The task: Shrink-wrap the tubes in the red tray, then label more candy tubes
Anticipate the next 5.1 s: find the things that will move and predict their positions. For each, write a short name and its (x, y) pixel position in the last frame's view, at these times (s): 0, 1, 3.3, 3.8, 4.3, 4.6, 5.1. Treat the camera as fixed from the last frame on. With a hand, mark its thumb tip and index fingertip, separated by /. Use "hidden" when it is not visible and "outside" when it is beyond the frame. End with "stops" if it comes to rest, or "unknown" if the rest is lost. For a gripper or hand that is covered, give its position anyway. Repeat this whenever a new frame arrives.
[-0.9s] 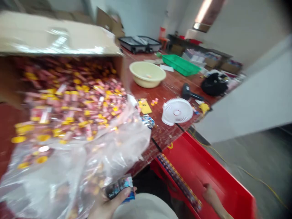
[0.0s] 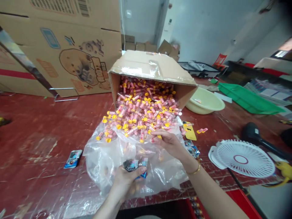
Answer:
stack of blue label sleeves: (136, 168) (140, 169) hidden (148, 171) (141, 171) (145, 173) (146, 171)
yellow-capped pink candy tube: (156, 137) (149, 159) outside stops
yellow-capped pink candy tube: hidden hidden hidden hidden (164, 142) (161, 152) (156, 161)
left hand: (146, 166)/(143, 164) (151, 165)/(150, 165) unknown
right hand: (155, 139)/(152, 134) (149, 157)/(152, 152) outside (163, 140)/(160, 136) (166, 139)/(166, 134) (160, 151)/(162, 151) (160, 158)/(160, 156)

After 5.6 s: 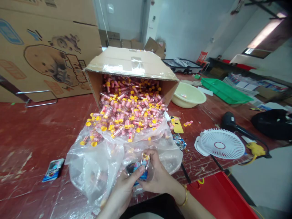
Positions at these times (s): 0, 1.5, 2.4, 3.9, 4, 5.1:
stack of blue label sleeves: (135, 170) hidden (132, 166) (133, 167) (134, 166) (151, 183)
yellow-capped pink candy tube: (145, 165) outside hidden hidden hidden hidden
yellow-capped pink candy tube: hidden hidden (180, 120) (140, 162) (141, 163) (180, 173)
right hand: (140, 181)/(144, 157) outside (169, 123)/(171, 124) (141, 171)/(145, 155) (137, 189)/(142, 156) (183, 166)/(181, 164)

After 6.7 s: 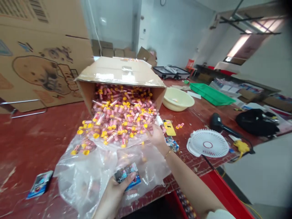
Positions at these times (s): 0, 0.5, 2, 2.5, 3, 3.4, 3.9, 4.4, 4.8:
stack of blue label sleeves: (128, 176) (125, 177) (128, 179) (130, 173) (131, 173) (137, 175) (144, 191) (150, 205) (136, 185)
yellow-capped pink candy tube: hidden (140, 151) (139, 160) (139, 170) (142, 171) (151, 173) outside outside hidden
left hand: (135, 171)/(134, 171) (136, 175)/(131, 176) (140, 179)/(135, 180) (138, 164)/(141, 165) (142, 168)/(145, 168) (148, 174)/(148, 170) unknown
right hand: (145, 130)/(147, 127) (143, 154)/(143, 144) (140, 162)/(139, 154) (133, 198)/(138, 163) (138, 189)/(141, 165) (154, 169)/(155, 166) outside outside (190, 174)/(192, 170)

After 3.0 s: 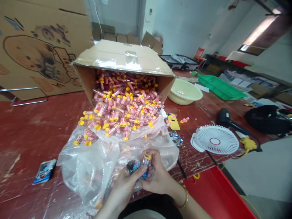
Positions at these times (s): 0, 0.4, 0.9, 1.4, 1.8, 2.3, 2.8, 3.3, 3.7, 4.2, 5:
stack of blue label sleeves: (135, 168) (140, 170) (147, 184) (153, 197) (139, 179) (115, 170) (121, 169) (123, 170) (123, 170) (127, 167) (148, 185)
yellow-capped pink candy tube: (146, 165) (160, 170) outside outside hidden hidden hidden hidden hidden hidden hidden
yellow-capped pink candy tube: hidden hidden hidden hidden hidden hidden (135, 143) (128, 150) (129, 158) (137, 161) (188, 176)
left hand: (147, 164)/(149, 163) (153, 170)/(152, 164) unknown
right hand: (141, 183)/(145, 160) (159, 165)/(159, 161) outside outside (194, 170)/(197, 166) (132, 131)/(130, 127) (136, 145)/(138, 135) (132, 152)/(134, 148) (133, 154)/(136, 150) (133, 178)/(138, 154) (188, 166)/(188, 166)

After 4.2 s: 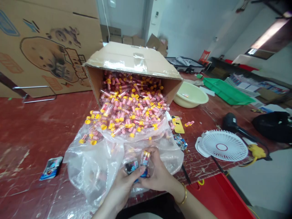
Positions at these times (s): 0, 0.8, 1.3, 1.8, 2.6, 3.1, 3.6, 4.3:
stack of blue label sleeves: (134, 168) (153, 188) (161, 193) (168, 199) (121, 173) (121, 167) (124, 170) (128, 171)
yellow-capped pink candy tube: (145, 163) (196, 182) outside outside hidden hidden hidden hidden
yellow-capped pink candy tube: hidden hidden hidden hidden hidden (143, 138) (153, 146) (134, 152)
left hand: (146, 165)/(146, 162) (163, 187)/(163, 181) unknown
right hand: (139, 180)/(145, 156) (194, 172)/(194, 171) outside outside (134, 138)/(128, 138) (143, 134)/(142, 132) (151, 138)/(150, 138) (131, 155)/(135, 150)

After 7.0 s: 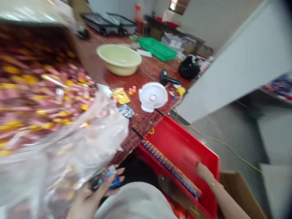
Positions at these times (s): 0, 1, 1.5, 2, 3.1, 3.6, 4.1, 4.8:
stack of blue label sleeves: (105, 179) (18, 202) (24, 200) (29, 192) (72, 178) (101, 169) (119, 164) (44, 189)
yellow-capped pink candy tube: hidden hidden outside outside (62, 179) (208, 174) (211, 188) hidden
left hand: (116, 174)/(116, 168) (37, 187)/(44, 188) (42, 183)/(53, 182) (38, 173)/(60, 164) (77, 170)/(91, 164) unknown
right hand: (191, 159)/(191, 157) (13, 153)/(15, 140) (15, 168)/(29, 159) (53, 203)/(43, 170) (89, 162)/(95, 155) (199, 159)/(199, 159) unknown

